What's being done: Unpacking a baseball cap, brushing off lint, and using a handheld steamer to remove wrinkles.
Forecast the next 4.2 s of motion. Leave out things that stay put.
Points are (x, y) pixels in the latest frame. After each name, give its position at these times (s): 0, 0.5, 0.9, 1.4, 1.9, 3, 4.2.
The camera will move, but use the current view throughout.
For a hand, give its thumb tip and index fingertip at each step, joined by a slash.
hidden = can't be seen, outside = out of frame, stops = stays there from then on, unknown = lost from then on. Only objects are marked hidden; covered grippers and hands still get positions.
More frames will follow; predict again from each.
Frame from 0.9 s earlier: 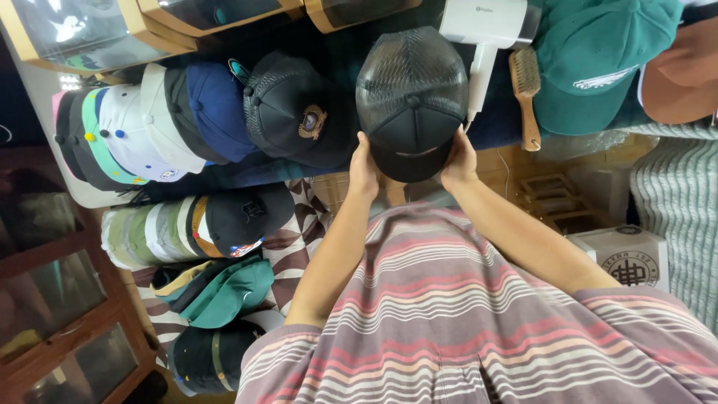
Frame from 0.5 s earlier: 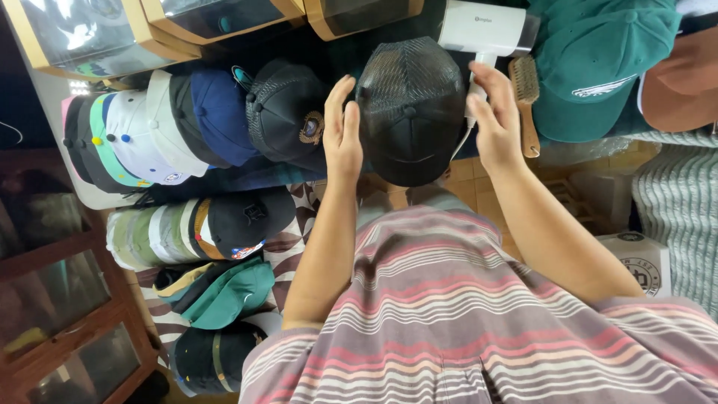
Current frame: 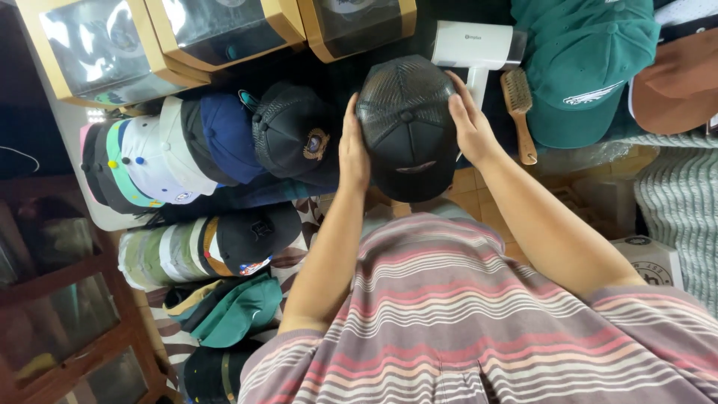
black mesh trucker cap: (407, 126) (408, 124) (408, 125) (402, 128) (407, 124) (437, 96) (437, 96)
left hand: (349, 117)/(354, 96) (400, 175)/(354, 139) (405, 177)/(370, 153) (393, 187)/(357, 144) (395, 189)/(375, 150) outside outside
right hand: (454, 96)/(448, 73) (439, 164)/(460, 130) (413, 180)/(456, 137) (415, 181)/(465, 132) (420, 178)/(456, 144) (694, 70)/(684, 53) outside

